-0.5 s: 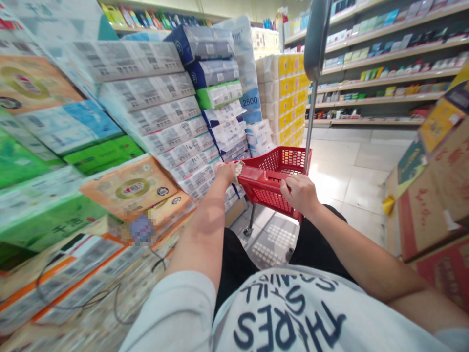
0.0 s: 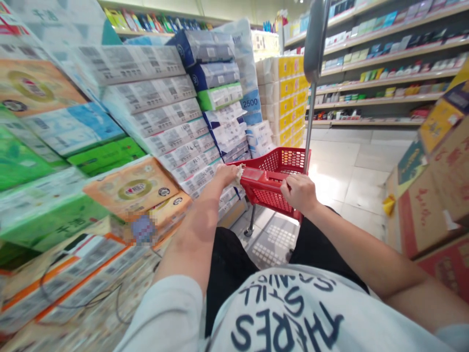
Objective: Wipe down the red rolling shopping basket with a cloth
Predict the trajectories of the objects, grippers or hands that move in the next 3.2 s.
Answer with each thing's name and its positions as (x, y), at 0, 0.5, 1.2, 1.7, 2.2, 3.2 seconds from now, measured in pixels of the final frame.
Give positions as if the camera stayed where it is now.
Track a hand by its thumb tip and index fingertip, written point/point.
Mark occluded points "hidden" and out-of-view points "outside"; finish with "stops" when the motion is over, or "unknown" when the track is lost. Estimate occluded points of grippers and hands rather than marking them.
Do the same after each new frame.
white cleaning cloth: (239, 174) (240, 172) (249, 176) (258, 173) (254, 180) (264, 189)
left hand: (236, 173)/(237, 174) (244, 171)/(241, 170) (257, 169)/(254, 162) (257, 176)/(263, 170) (268, 169)/(264, 174) (276, 175)/(271, 179)
right hand: (284, 181)/(287, 189) (286, 182)/(288, 190) (282, 182)/(284, 191) (282, 183)/(283, 191) (278, 180)/(279, 187) (283, 176)/(279, 174)

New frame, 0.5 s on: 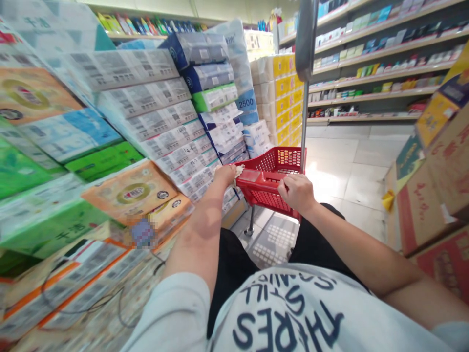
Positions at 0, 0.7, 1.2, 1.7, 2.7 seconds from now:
white cleaning cloth: (237, 173) (246, 177) (254, 174) (252, 180) (261, 189)
left hand: (241, 172)/(238, 171) (254, 170)/(251, 163) (253, 177)/(260, 171) (265, 169)/(261, 175) (273, 175)/(268, 179)
right hand: (282, 182)/(284, 190) (278, 183)/(281, 191) (278, 183)/(280, 191) (274, 180)/(276, 187) (279, 176)/(275, 174)

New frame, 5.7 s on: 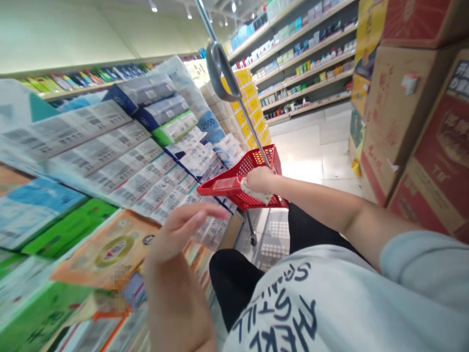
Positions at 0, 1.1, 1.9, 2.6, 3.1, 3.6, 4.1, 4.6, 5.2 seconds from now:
white cleaning cloth: (254, 190) (256, 187) (261, 190) (248, 185) (249, 185) (254, 194) (256, 190) (253, 193) (249, 199)
red rolling shopping basket: (245, 181) (247, 186) (245, 188) (243, 189) (243, 190) (239, 192) (238, 189) (243, 187) (245, 187)
left hand: (199, 209)/(213, 203) (240, 184)/(243, 178) (239, 182)/(242, 178) (240, 183)/(243, 178) (241, 184)/(243, 178) (239, 183)/(229, 169) (253, 176)/(254, 182) (248, 180)/(248, 187) (251, 180)/(250, 186)
right hand: (249, 184)/(254, 186) (255, 180)/(255, 183) (252, 177)/(259, 183) (249, 187)/(249, 184) (253, 187)/(251, 184) (242, 178)/(239, 167) (252, 168)/(251, 173) (252, 178)/(253, 184) (251, 180)/(256, 186)

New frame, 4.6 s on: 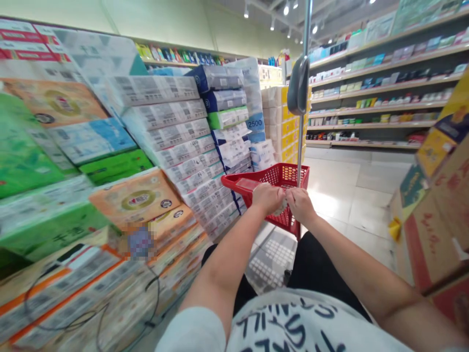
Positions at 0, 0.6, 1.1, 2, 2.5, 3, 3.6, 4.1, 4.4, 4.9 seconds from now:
white cleaning cloth: (279, 205) (273, 209) (269, 200) (254, 197) (255, 198) (254, 186) (240, 188) stops
left hand: (281, 191)/(276, 197) (283, 192)/(278, 197) (267, 191)/(269, 185) (267, 182)/(265, 188) (268, 184)/(265, 189) (260, 195)/(264, 187) (242, 184)/(240, 187) (236, 186)/(238, 188) (237, 186)/(239, 188) (234, 186)/(236, 187)
right hand: (287, 191)/(283, 196) (284, 192)/(285, 200) (273, 190)/(277, 195) (281, 193)/(284, 200) (280, 194)/(284, 201) (280, 194)/(282, 201) (283, 195)/(286, 202) stops

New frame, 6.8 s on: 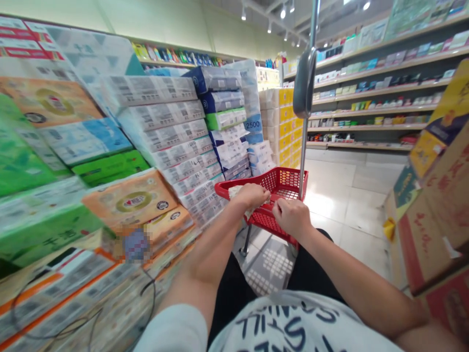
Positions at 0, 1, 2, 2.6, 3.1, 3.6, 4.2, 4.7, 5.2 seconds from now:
white cleaning cloth: (242, 197) (253, 191) (253, 194) (264, 199) (270, 195) (268, 192) (279, 196) stops
left hand: (268, 192)/(263, 199) (282, 196)/(274, 202) (285, 197)/(281, 201) (241, 166)/(249, 162) (260, 178)/(260, 185) stops
right hand: (277, 204)/(280, 210) (284, 195)/(282, 198) (290, 198)/(285, 194) (268, 200)/(266, 193) (269, 199)/(271, 199) (270, 193)/(272, 192) (273, 197)/(280, 198) unknown

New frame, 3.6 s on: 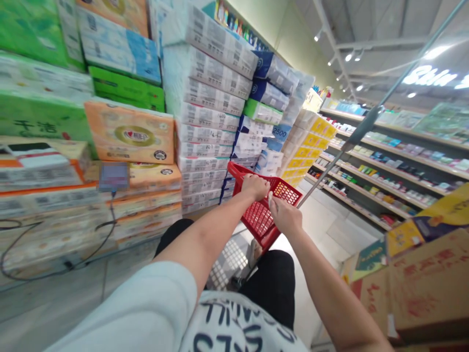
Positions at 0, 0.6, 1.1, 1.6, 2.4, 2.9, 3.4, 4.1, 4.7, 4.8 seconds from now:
white cleaning cloth: (270, 199) (278, 209) (278, 209) (278, 210) (273, 208) (282, 222) (284, 230) (276, 218) (276, 219) (280, 223)
right hand: (273, 201)/(273, 201) (272, 207)/(277, 210) unknown

